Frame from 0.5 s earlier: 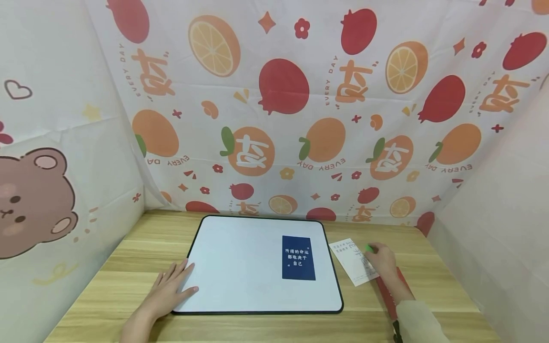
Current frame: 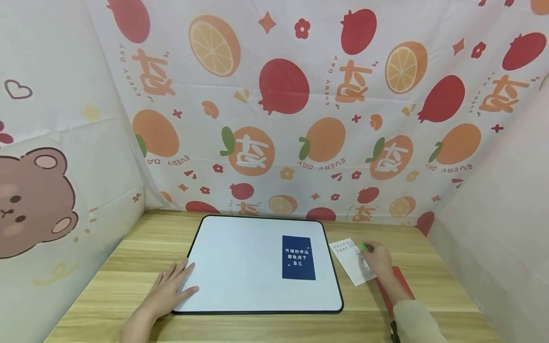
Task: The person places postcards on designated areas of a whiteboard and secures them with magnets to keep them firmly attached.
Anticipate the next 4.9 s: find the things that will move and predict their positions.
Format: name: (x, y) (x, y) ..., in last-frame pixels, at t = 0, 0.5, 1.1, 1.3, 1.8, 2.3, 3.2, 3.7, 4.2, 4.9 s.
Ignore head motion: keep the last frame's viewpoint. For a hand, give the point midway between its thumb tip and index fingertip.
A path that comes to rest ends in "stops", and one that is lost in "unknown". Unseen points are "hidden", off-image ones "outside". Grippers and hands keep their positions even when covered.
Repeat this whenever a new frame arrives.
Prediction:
green round magnet: (364, 247) (358, 246) (353, 245) (350, 244) (345, 244) (343, 242) (337, 241) (331, 241) (326, 240) (320, 240)
right hand: (350, 249) (345, 247) (339, 246) (335, 245) (332, 245) (329, 243) (322, 243) (318, 242) (312, 240) (305, 240)

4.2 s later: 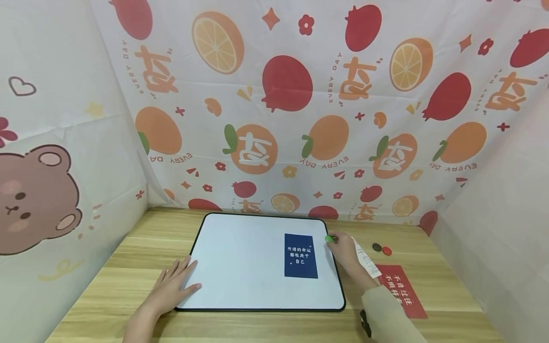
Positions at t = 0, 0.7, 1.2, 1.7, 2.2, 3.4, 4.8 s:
green round magnet: (329, 239) (322, 238) (315, 238) stops
right hand: (315, 239) (308, 239) (301, 240) (299, 240) (296, 240) (308, 234) (344, 250)

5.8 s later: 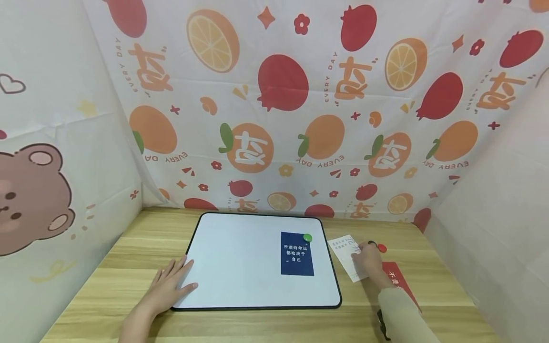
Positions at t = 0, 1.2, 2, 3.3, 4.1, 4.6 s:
white postcard with gray text: (348, 257) (351, 259) (353, 257) (341, 247) (332, 246) (327, 244)
right hand: (345, 254) (352, 254) (351, 251) (341, 246) (331, 243) (326, 241)

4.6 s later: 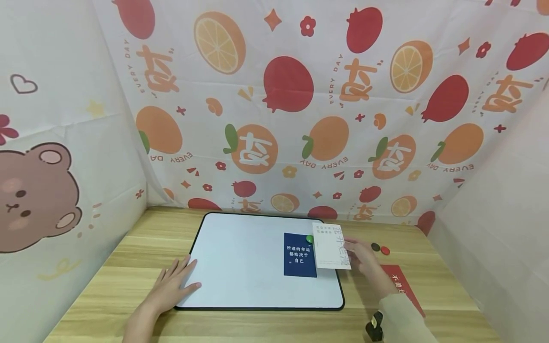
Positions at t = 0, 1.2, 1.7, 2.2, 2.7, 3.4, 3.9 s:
white postcard with gray text: (330, 246) (316, 246) (308, 244) (300, 244) (294, 246) (285, 247) (279, 249)
right hand: (329, 242) (314, 243) (308, 242) (301, 242) (295, 242) (286, 243) (281, 244)

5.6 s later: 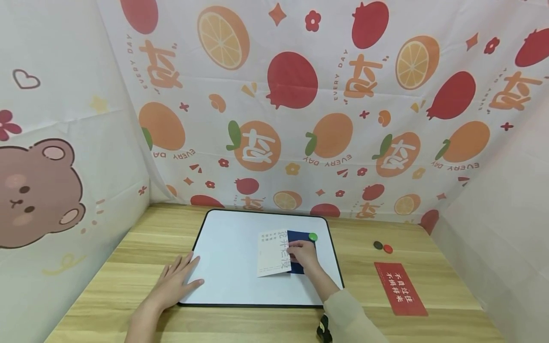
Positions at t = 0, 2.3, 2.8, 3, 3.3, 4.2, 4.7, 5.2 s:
right hand: (273, 248) (265, 249) (266, 249) (266, 249) (267, 247) (288, 241) (301, 241) (317, 238)

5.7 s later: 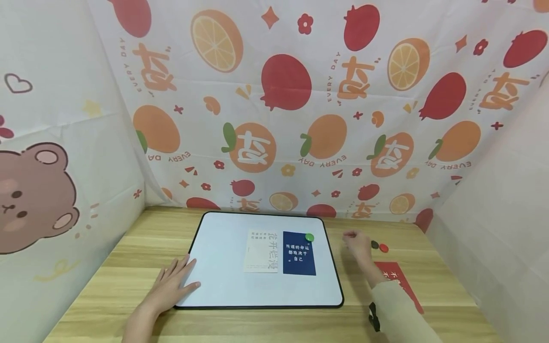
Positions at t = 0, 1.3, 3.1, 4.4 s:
black round magnet: (374, 245) (372, 244) (365, 244) (349, 238)
right hand: (331, 238) (361, 246) (350, 245) (332, 241)

